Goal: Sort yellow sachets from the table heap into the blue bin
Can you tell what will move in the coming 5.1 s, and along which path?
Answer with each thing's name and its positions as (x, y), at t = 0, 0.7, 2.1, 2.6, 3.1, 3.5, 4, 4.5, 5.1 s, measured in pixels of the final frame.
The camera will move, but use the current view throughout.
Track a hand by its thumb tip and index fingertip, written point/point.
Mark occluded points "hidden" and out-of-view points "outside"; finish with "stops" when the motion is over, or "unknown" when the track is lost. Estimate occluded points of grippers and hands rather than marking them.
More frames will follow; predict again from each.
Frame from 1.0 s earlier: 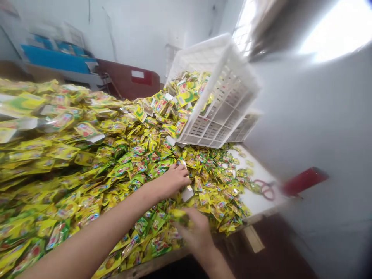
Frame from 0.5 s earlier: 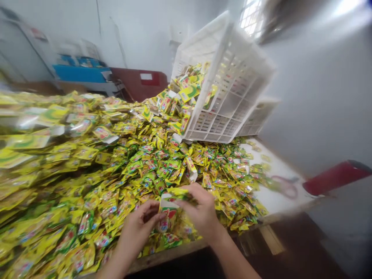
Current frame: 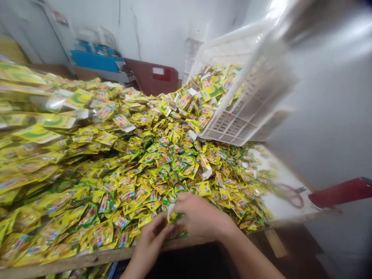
small yellow carton with white flap: (171, 216) (172, 223) (170, 225) (156, 222) hidden hidden hidden hidden hidden
small yellow carton with white flap: (205, 166) (205, 166) (205, 166) (205, 166) (205, 166) (205, 166) (205, 166) (206, 162) (185, 208)
bunch of yellow-green sachets: hidden hidden hidden hidden (202, 190) (176, 205) (188, 207) (221, 196) (197, 191)
left hand: (174, 226)/(175, 215) (165, 223)/(168, 215) (167, 229)/(169, 211) (147, 222)/(147, 208) (135, 265)/(138, 250) (162, 216)/(166, 204) (183, 210)/(179, 196) (201, 172)/(216, 166) (185, 207)/(184, 202)
right hand: (179, 221)/(175, 219) (182, 215)/(180, 212) (178, 222)/(176, 217) (206, 204)/(196, 192) (206, 190)/(202, 187) (181, 206)/(178, 202) (189, 207)/(190, 205) (219, 198)/(218, 201) (197, 195)/(195, 188)

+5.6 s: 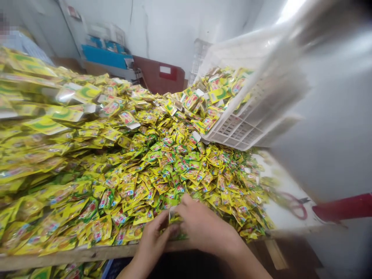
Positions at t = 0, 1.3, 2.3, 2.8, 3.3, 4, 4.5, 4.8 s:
small yellow carton with white flap: (174, 219) (178, 226) (174, 223) (108, 269) hidden hidden hidden hidden
small yellow carton with white flap: (195, 136) (195, 136) (195, 136) (195, 136) (195, 136) (193, 135) (190, 138) (176, 167)
bunch of yellow-green sachets: hidden hidden hidden hidden (169, 203) (185, 192) (198, 184) (206, 179)
left hand: (176, 224)/(177, 211) (173, 229)/(179, 214) (174, 228)/(183, 217) (130, 246)/(136, 236) unknown
right hand: (182, 224)/(176, 216) (185, 220)/(185, 215) (204, 218)/(201, 216) (202, 224)/(199, 222) (166, 211)/(165, 200) (168, 199)/(166, 196) (164, 222)/(167, 209) (200, 180)/(200, 176)

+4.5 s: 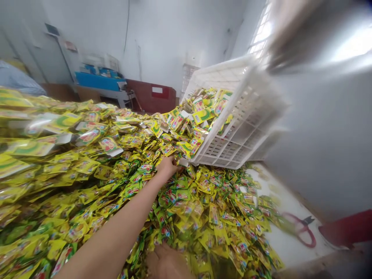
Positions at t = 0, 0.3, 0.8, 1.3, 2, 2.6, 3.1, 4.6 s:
small yellow carton with white flap: (179, 161) (160, 202) outside outside outside outside outside hidden
bunch of yellow-green sachets: (184, 226) (193, 219) (153, 255) (150, 263) hidden hidden hidden hidden
left hand: (177, 159)/(173, 162) (161, 198)/(160, 192) (154, 275)/(154, 270) outside/(151, 276) outside (138, 275)/(145, 262) (141, 272)/(146, 255) outside
right hand: outside/(151, 261) (185, 223)/(186, 216) (160, 265)/(154, 264) (158, 273)/(150, 269) outside (147, 274)/(143, 278) (148, 276)/(146, 268) (180, 219)/(185, 216)

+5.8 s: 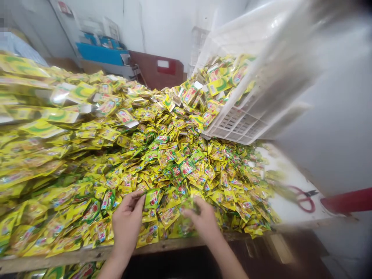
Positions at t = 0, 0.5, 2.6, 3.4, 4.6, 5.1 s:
small yellow carton with white flap: hidden hidden (170, 182) (176, 205) (175, 225) (175, 226)
bunch of yellow-green sachets: (189, 206) (191, 191) (184, 167) hidden hidden hidden
left hand: (149, 197)/(146, 193) (161, 199)/(165, 195) (168, 183)/(171, 180) unknown
right hand: (181, 213)/(185, 214) (188, 191)/(191, 189) (183, 169)/(182, 163) (184, 204)/(176, 201) (177, 219)/(176, 220) unknown

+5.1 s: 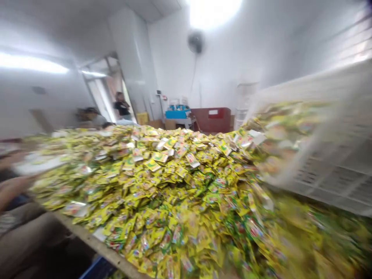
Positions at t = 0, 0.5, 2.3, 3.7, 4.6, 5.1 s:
small yellow carton with white flap: hidden hidden hidden (271, 268) outside outside
bunch of yellow-green sachets: hidden hidden (267, 236) (307, 261) (259, 276) outside

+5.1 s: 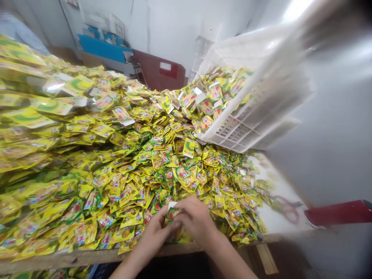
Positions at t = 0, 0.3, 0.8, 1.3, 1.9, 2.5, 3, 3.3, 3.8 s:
small yellow carton with white flap: (172, 216) (173, 218) (174, 217) (174, 222) (175, 226) (178, 229) (126, 250) hidden hidden
left hand: (180, 219)/(181, 201) (177, 218)/(178, 203) (174, 216)/(176, 203) (175, 225)/(178, 211) (171, 220)/(173, 212) (172, 232)/(178, 223) (136, 234)/(139, 221) unknown
right hand: (178, 214)/(173, 209) (180, 215)/(173, 209) (177, 220)/(173, 219) (177, 226)/(177, 221) (181, 214)/(177, 215) (182, 225)/(181, 223) (176, 205)/(169, 202) (174, 207)/(169, 204) (174, 224)/(177, 216)

